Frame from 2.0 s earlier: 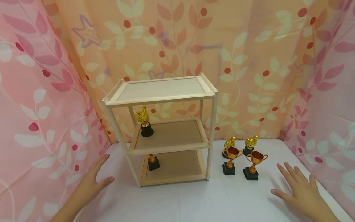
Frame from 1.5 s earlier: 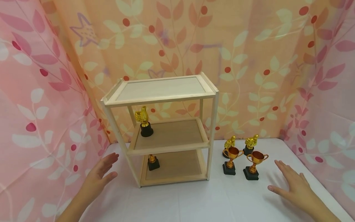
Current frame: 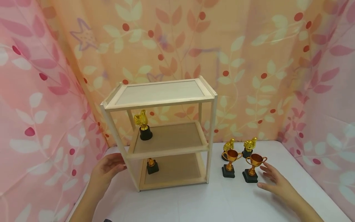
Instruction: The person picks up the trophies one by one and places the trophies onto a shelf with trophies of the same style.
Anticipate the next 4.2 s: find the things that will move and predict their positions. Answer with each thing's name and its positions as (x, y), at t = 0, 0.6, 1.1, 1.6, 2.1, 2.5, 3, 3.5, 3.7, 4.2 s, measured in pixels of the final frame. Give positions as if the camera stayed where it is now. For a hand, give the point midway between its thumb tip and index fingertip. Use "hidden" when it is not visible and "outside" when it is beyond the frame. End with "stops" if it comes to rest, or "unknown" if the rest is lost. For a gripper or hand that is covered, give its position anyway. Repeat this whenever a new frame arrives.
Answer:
bronze cup trophy with black base: (253, 168) (253, 168) (253, 168) (253, 168) (253, 169) (256, 163) (262, 147) (257, 140) (254, 139) (242, 141)
left hand: (121, 162) (127, 160) stops
right hand: (261, 174) (256, 174) (254, 176) (253, 176) (253, 176) (256, 170) (261, 156) (255, 148) (252, 148) (241, 151)

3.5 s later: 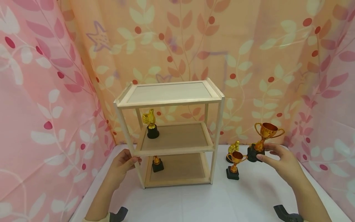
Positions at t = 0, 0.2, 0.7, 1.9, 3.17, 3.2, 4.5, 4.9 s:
bronze cup trophy with black base: (262, 142) (259, 141) (247, 143) (220, 159) (186, 175) (185, 175) (177, 163) (175, 163)
right hand: (260, 151) (257, 150) (246, 153) (219, 168) (187, 181) (187, 181) (178, 166) (176, 165)

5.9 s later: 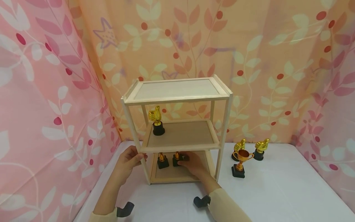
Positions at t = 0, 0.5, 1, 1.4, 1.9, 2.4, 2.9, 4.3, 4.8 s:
right hand: (178, 158) (177, 158) (180, 158) (182, 159) (184, 166) (190, 173) (210, 165) (248, 150) (248, 156)

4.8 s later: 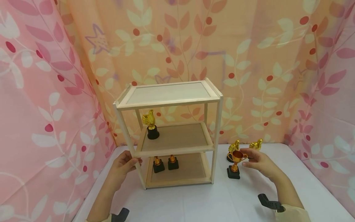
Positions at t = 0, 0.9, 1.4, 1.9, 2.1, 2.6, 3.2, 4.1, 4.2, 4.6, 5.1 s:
bronze cup trophy with black base: (235, 165) (235, 165) (234, 165) (234, 165) (234, 165) (235, 161) (237, 153) (241, 138) (242, 137) (242, 135) (240, 133)
right hand: (242, 157) (237, 169) (236, 170) (236, 171) (236, 171) (237, 169) (239, 160) (245, 147) (245, 147) stops

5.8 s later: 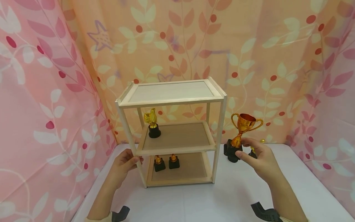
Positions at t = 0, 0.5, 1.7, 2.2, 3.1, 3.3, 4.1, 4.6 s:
bronze cup trophy with black base: (240, 136) (229, 140) (205, 155) (197, 161) (186, 172) (187, 172) (190, 165) (189, 164)
right hand: (238, 147) (228, 152) (205, 165) (198, 169) (188, 179) (188, 179) (190, 170) (190, 166)

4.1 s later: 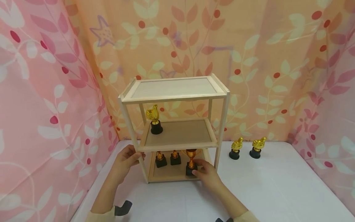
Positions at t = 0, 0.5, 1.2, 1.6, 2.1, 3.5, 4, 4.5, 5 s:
right hand: (192, 167) (191, 163) (192, 158) (192, 157) (192, 157) (194, 159) (190, 169) (205, 165) (228, 148)

